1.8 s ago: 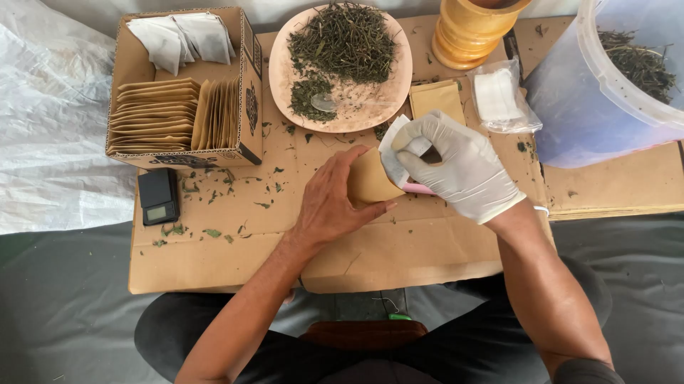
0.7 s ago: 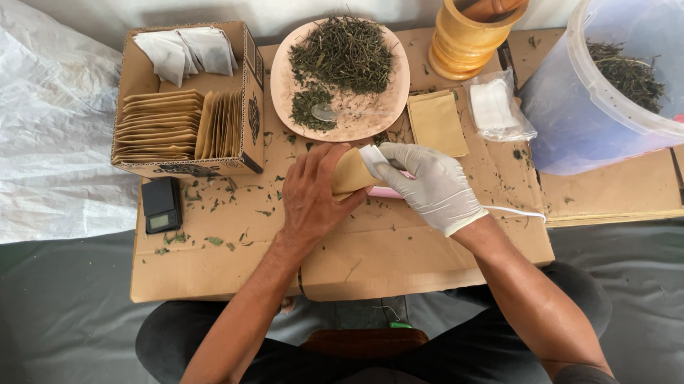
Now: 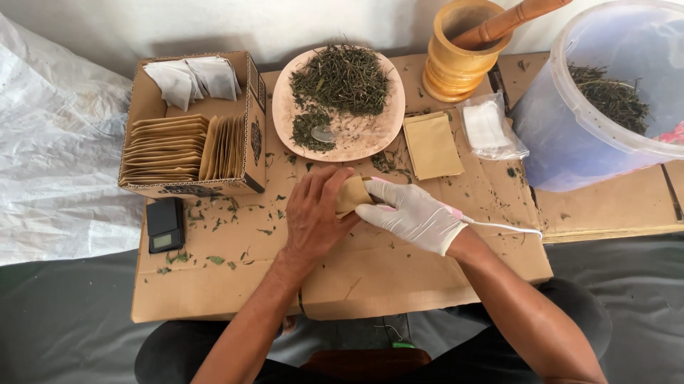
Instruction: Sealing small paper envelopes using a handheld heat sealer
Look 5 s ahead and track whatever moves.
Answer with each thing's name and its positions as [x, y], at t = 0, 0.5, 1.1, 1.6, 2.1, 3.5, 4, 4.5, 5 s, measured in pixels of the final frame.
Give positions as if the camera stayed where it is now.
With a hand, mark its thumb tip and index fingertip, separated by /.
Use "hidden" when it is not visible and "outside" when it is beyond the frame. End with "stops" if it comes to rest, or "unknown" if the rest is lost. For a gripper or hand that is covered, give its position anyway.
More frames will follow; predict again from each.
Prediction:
brown paper envelope: [354, 195] [358, 177] [356, 193] [375, 184] [376, 197] [380, 180] [375, 191] [371, 206] [372, 210]
left hand: [369, 201]/[351, 167] [314, 180]/[328, 171] [339, 193]/[349, 155] [345, 204]/[345, 183] [358, 211]/[366, 196] [380, 208]/[375, 195] [372, 203]/[370, 199] [367, 201]/[368, 197] [376, 190]/[373, 194]
right hand: [352, 212]/[348, 194] [393, 182]/[380, 168] [381, 217]/[361, 195] [380, 208]/[354, 192] [395, 217]/[370, 204] [388, 208]/[390, 199] [364, 208]/[368, 202] [381, 208]/[392, 218] [385, 199]/[391, 208]

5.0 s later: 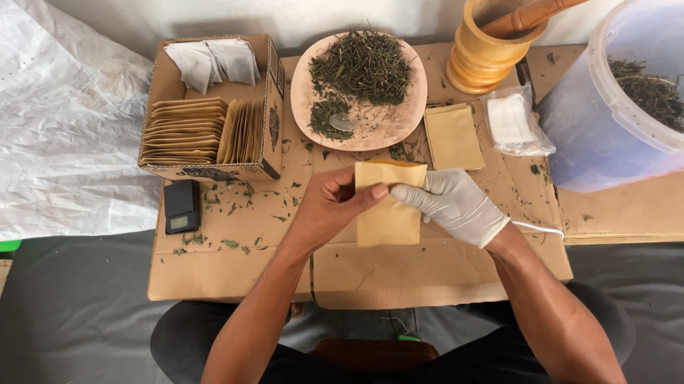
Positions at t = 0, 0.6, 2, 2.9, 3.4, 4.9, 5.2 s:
brown paper envelope: [389, 203] [381, 211] [369, 228] [375, 239] [361, 232] [380, 230] [379, 236]
left hand: [397, 183]/[393, 186] [371, 183]/[375, 176] [362, 195]/[371, 176] [377, 208]/[384, 201] [357, 197]/[364, 195] [356, 195]/[361, 179] [356, 201]/[360, 189]
right hand: [402, 193]/[407, 202] [390, 189]/[388, 188] [392, 217]/[380, 213] [382, 206]/[387, 211] [382, 204]/[386, 212] [387, 197]/[377, 188] [391, 207]/[376, 206]

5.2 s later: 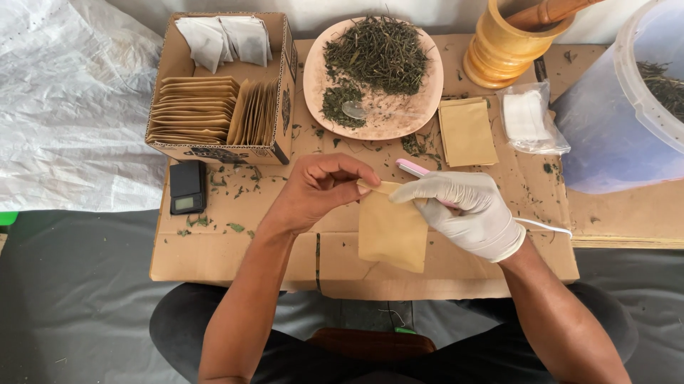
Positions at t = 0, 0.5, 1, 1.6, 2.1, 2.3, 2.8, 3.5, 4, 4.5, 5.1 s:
brown paper envelope: [392, 225] [391, 215] [393, 216] [386, 204] [393, 218] [396, 208] [379, 210] [346, 165] [358, 159] [378, 166] [382, 179]
pink handheld heat sealer: [425, 180] [425, 180] [425, 180] [425, 180] [425, 180] [425, 180] [425, 180] [425, 180] [419, 193] [437, 191] [421, 156]
left hand: [370, 188]/[374, 177] [369, 193]/[377, 174] [386, 194]/[392, 169] [378, 181]/[381, 172] [391, 188]/[397, 184] [393, 187]/[400, 168] [377, 172]/[378, 164] [350, 164]/[344, 160] [335, 151]/[346, 162] [350, 156]/[366, 167] [365, 159]/[376, 176]
right hand: [407, 196]/[392, 194] [416, 190]/[405, 157] [396, 194]/[398, 190] [413, 184]/[416, 194] [399, 185]/[403, 191] [405, 174]/[408, 185] [398, 177]/[401, 173] [429, 183]/[439, 155] [427, 208]/[437, 180] [440, 201]/[454, 161] [406, 178]/[409, 145]

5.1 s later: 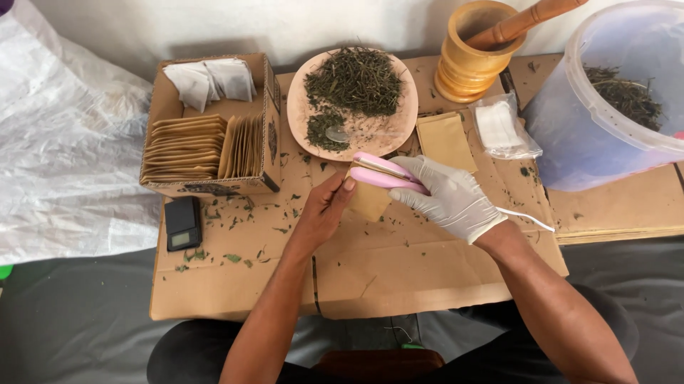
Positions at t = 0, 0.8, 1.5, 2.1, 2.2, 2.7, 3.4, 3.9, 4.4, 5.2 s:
brown paper envelope: [370, 195] [372, 193] [369, 198] [369, 199] [368, 197] [382, 183] [379, 169] [381, 167] [383, 172] [379, 177]
pink handheld heat sealer: [389, 174] [414, 149] [436, 175] [404, 170] [403, 170] [422, 155] [396, 143] [393, 137] [397, 139] [380, 135]
left hand: [352, 178]/[364, 193] [350, 181]/[364, 192] [379, 216]/[372, 197] [374, 215]/[364, 200] [372, 215]/[362, 202] [378, 210]/[380, 194] [364, 185]/[366, 177] [366, 183]/[364, 180] [362, 187]/[364, 172] [365, 184]/[366, 185]
right hand: [392, 192]/[392, 161] [397, 188]/[395, 163] [393, 198]/[389, 174] [396, 200]/[389, 180] [396, 199]/[388, 181] [415, 173]/[400, 172] [431, 164]/[418, 170] [433, 163]/[421, 173] [436, 164]/[421, 169] [413, 170]/[409, 153]

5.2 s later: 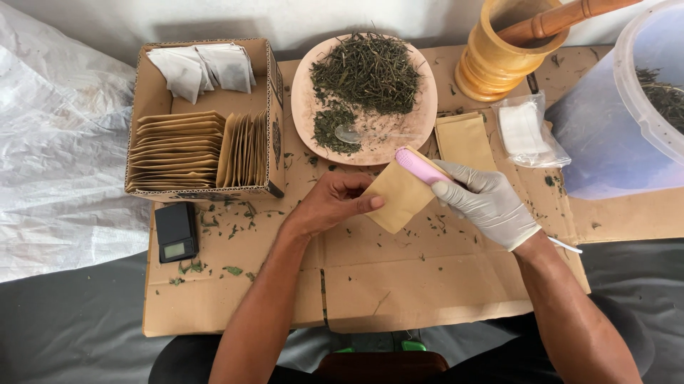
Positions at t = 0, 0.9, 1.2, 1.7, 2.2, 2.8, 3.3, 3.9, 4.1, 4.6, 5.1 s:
pink handheld heat sealer: [427, 172] [420, 172] [419, 172] [418, 174] [415, 178] stops
left hand: [384, 202]/[384, 202] [394, 201]/[400, 183] [394, 200]/[399, 185] [397, 202]/[399, 190] [402, 211]/[400, 205] [402, 206]/[404, 202] stops
right hand: [435, 184]/[430, 162] [421, 186]/[424, 162] [420, 187]/[423, 162] [420, 190]/[422, 163] [416, 193]/[419, 164] stops

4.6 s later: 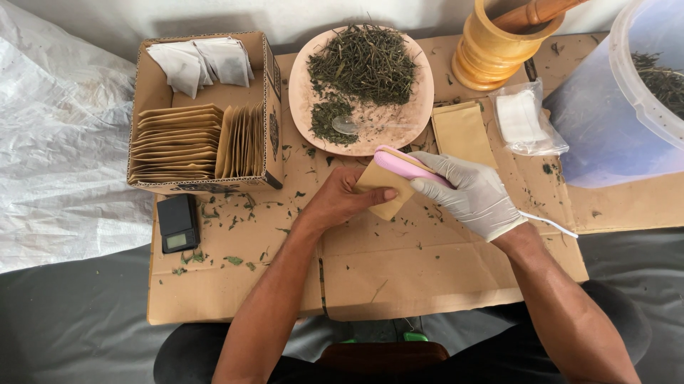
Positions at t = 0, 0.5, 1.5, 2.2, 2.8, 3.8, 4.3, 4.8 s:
brown paper envelope: [385, 187] [386, 188] [387, 186] [386, 187] [386, 187] [386, 186] [378, 173] [317, 136]
pink handheld heat sealer: [410, 167] [410, 167] [410, 168] [410, 167] [409, 168] [409, 167] [457, 145] [440, 178]
left hand: [396, 195]/[399, 187] [396, 195]/[399, 188] [395, 195]/[396, 190] [396, 194]/[396, 190] [395, 195]/[396, 189] [396, 194]/[397, 189] [382, 184]/[382, 183] [330, 149]/[319, 118]
right hand: [410, 183]/[412, 154] [411, 181]/[413, 154] [410, 181]/[413, 154] [411, 181]/[414, 155] [410, 180]/[412, 153] [412, 183]/[412, 155] [459, 166]/[465, 127] [444, 191]/[429, 159]

